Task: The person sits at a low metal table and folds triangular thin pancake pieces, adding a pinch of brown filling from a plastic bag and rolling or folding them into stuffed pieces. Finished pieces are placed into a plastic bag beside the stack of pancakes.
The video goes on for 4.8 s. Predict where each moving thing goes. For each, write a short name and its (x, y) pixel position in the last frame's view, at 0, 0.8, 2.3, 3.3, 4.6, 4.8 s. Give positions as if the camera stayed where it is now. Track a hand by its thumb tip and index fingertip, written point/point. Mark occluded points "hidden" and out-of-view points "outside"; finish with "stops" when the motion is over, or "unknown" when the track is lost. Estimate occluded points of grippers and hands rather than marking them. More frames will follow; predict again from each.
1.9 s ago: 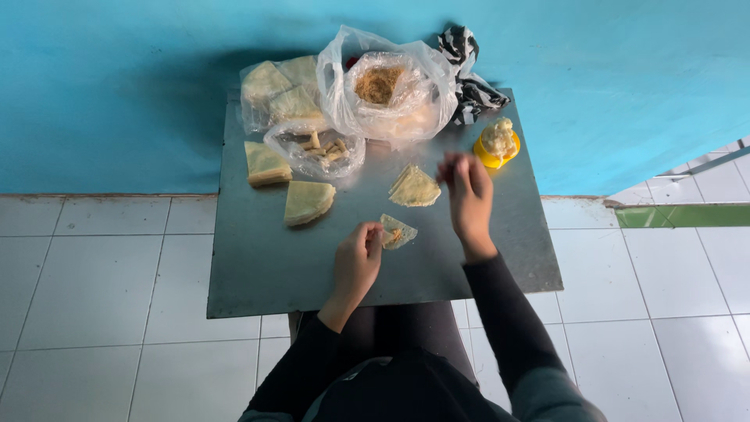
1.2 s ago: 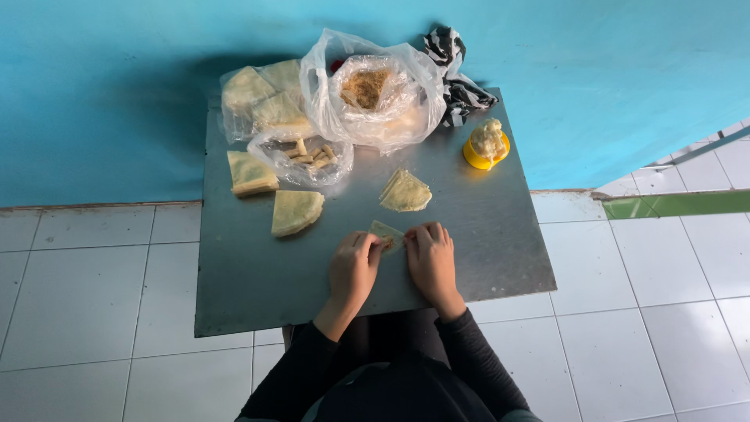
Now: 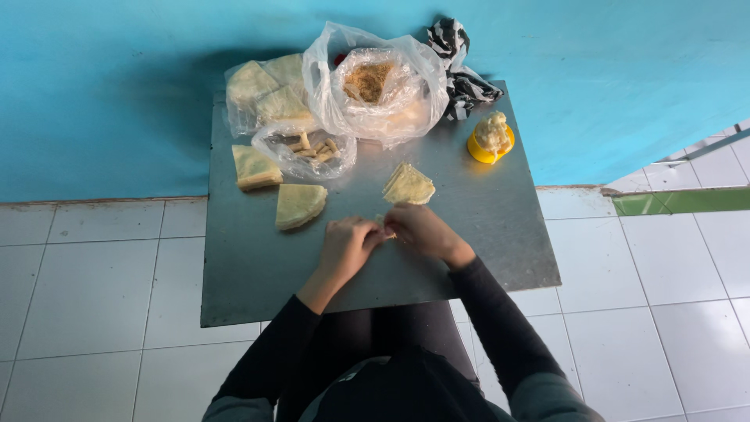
thin triangular pancake piece: hidden hidden hidden (391, 208) (380, 224) (378, 224)
thin triangular pancake piece: (409, 185) (409, 185) (405, 182) (446, 205) stops
clear plastic spoon: hidden hidden hidden hidden (387, 132) (393, 202)
left hand: (384, 237)/(377, 233) (380, 229)/(370, 227) (388, 187)/(379, 181) (376, 204)/(369, 187) (362, 233)/(355, 217) (359, 230)/(352, 216)
right hand: (390, 228)/(388, 225) (386, 223)/(388, 217) (409, 180)/(408, 180) (428, 161)/(428, 154) (423, 137)/(415, 135) (427, 197)/(417, 197)

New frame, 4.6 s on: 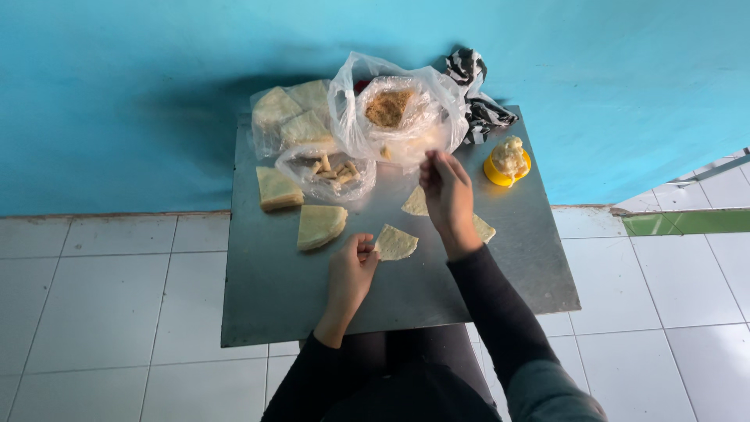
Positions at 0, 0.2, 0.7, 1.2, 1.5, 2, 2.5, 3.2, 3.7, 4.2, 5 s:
thin triangular pancake piece: (396, 244) (394, 243) (396, 241) (397, 242) (396, 244) (391, 239) (388, 237) (393, 244) (388, 234) (389, 232) (384, 217)
clear plastic spoon: (404, 154) (409, 222) (407, 249) (392, 111) hidden hidden hidden hidden hidden hidden hidden
left hand: (378, 252)/(370, 236) (375, 250)/(369, 235) (378, 245)/(371, 232) (380, 246)/(377, 233) (387, 247)/(382, 241) (387, 247)/(384, 243) (384, 250)/(380, 246) (386, 240)/(381, 234) (389, 241)/(378, 239) (386, 238)/(377, 237) (392, 223)/(378, 215)
right hand: (440, 159)/(432, 157) (443, 218)/(433, 217) (430, 259)/(420, 254) (408, 141)/(410, 116) (412, 234)/(417, 220) (401, 253)/(401, 238) (398, 252)/(393, 243) (390, 242)/(396, 231) (392, 236)/(398, 229) (393, 233)/(399, 227) (424, 222)/(435, 206)

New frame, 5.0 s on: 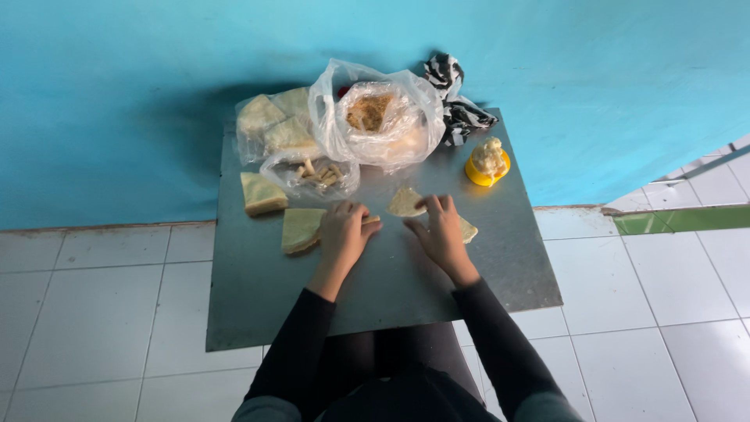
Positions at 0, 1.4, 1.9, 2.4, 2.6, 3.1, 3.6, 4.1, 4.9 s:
thin triangular pancake piece: (466, 230) (393, 229) (387, 237) (393, 243) (404, 247) (409, 246) (403, 244) (403, 241) (396, 240)
clear plastic spoon: hidden (381, 113) (391, 119) (415, 236) (412, 243) (428, 238) hidden hidden hidden
left hand: (378, 225)/(364, 217) (389, 249)/(388, 244) (383, 257)/(374, 241) (379, 249)/(370, 235) (379, 248)/(371, 234) (373, 241)/(373, 232) (391, 247)/(384, 241) (392, 257)/(393, 248) (391, 241)/(387, 242)
right hand: (410, 223)/(421, 208) (398, 112)/(393, 114) (429, 120)/(415, 122) (452, 229)/(439, 233) (443, 239)/(432, 242) (461, 244)/(453, 245) (412, 192)/(417, 169) (416, 246)/(418, 243) (395, 240)/(399, 240)

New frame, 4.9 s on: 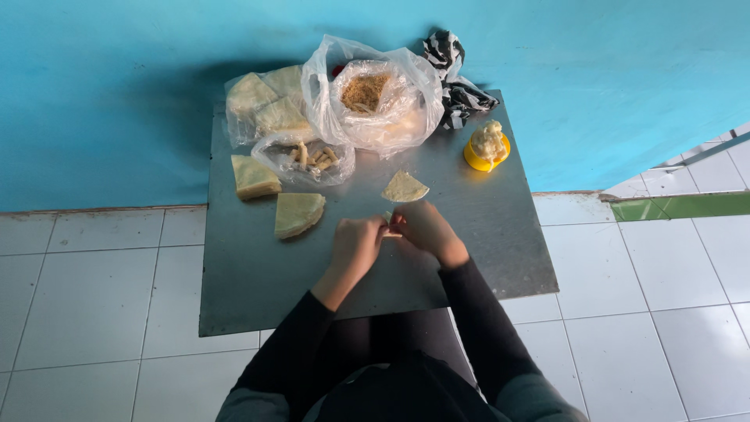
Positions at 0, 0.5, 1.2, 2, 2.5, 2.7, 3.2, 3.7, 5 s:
thin triangular pancake piece: (390, 229) (390, 223) (388, 220) (389, 204) (385, 210) (348, 160) hidden hidden hidden
thin triangular pancake piece: (404, 188) (404, 188) (404, 188) (404, 188) (394, 194) (397, 187) (435, 171) (397, 217) (394, 217)
clear plastic spoon: hidden hidden hidden hidden hidden hidden hidden (377, 113) (410, 182)
left hand: (387, 228)/(383, 229) (385, 239)/(382, 238) (385, 223)/(375, 221) (386, 194)/(372, 188) (386, 217)/(381, 198) (347, 169)/(339, 162) (375, 188)/(377, 188) (386, 217)/(380, 205) (377, 218)/(374, 210)
right hand: (391, 226)/(395, 226) (396, 238)/(397, 233) (393, 222)/(399, 218) (398, 184)/(404, 180) (398, 186)/(394, 178) (393, 204)/(395, 193) (437, 157)/(436, 155) (383, 135)/(382, 112) (452, 180)/(439, 183)

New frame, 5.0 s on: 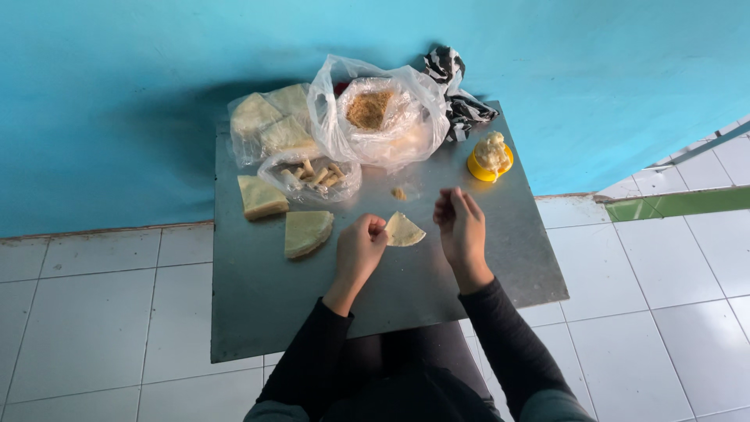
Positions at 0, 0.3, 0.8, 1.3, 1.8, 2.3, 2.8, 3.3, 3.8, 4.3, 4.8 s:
thin triangular pancake piece: (403, 231) (402, 230) (402, 230) (403, 230) (404, 230) (401, 228) (400, 226) (399, 224) (397, 229) (397, 225) (393, 218)
clear plastic spoon: (415, 193) (417, 224) (421, 235) (397, 112) (372, 125) stops
left hand: (383, 231)/(380, 223) (383, 230)/(379, 223) (381, 227)/(378, 220) (383, 228)/(384, 218) (397, 231)/(390, 225) (396, 234)/(395, 230) (397, 245)/(391, 229) (393, 233)/(390, 230) (392, 221)/(391, 217) stops
right hand: (457, 190)/(444, 194) (450, 221)/(437, 222) (450, 240)/(443, 239) (434, 130)/(426, 121) (426, 238)/(431, 226) (411, 238)/(415, 224) (408, 241)/(402, 228) (400, 248)/(398, 230) (396, 228)/(402, 219) (399, 225)/(406, 219) (399, 219)/(406, 217)

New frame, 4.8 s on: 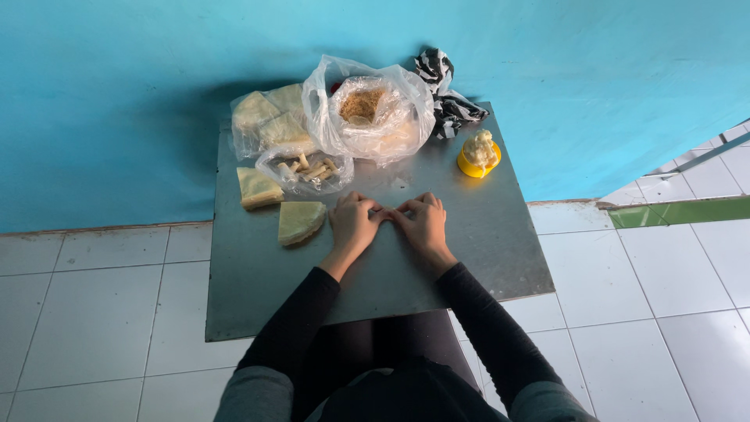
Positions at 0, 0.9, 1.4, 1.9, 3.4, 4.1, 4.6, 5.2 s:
stack of triangular pancake pieces: (300, 222) (300, 222) (300, 222) (301, 220) (395, 220) (379, 233) (290, 212) (327, 218)
thin triangular pancake piece: hidden hidden hidden hidden hidden hidden (400, 182) (395, 199)
left hand: (387, 213)/(379, 211) (389, 196)/(381, 188) (303, 159)/(288, 138) (305, 238)/(281, 214) (386, 239)/(395, 224) (383, 240)/(381, 234) (299, 216)/(285, 205) (318, 228)/(319, 210)
right hand: (392, 214)/(399, 212) (416, 171)/(420, 173) (342, 241)/(323, 246) (548, 219)/(547, 223) (397, 241)/(400, 229) (393, 245)/(392, 238) (408, 192)/(405, 186) (337, 238)/(343, 219)

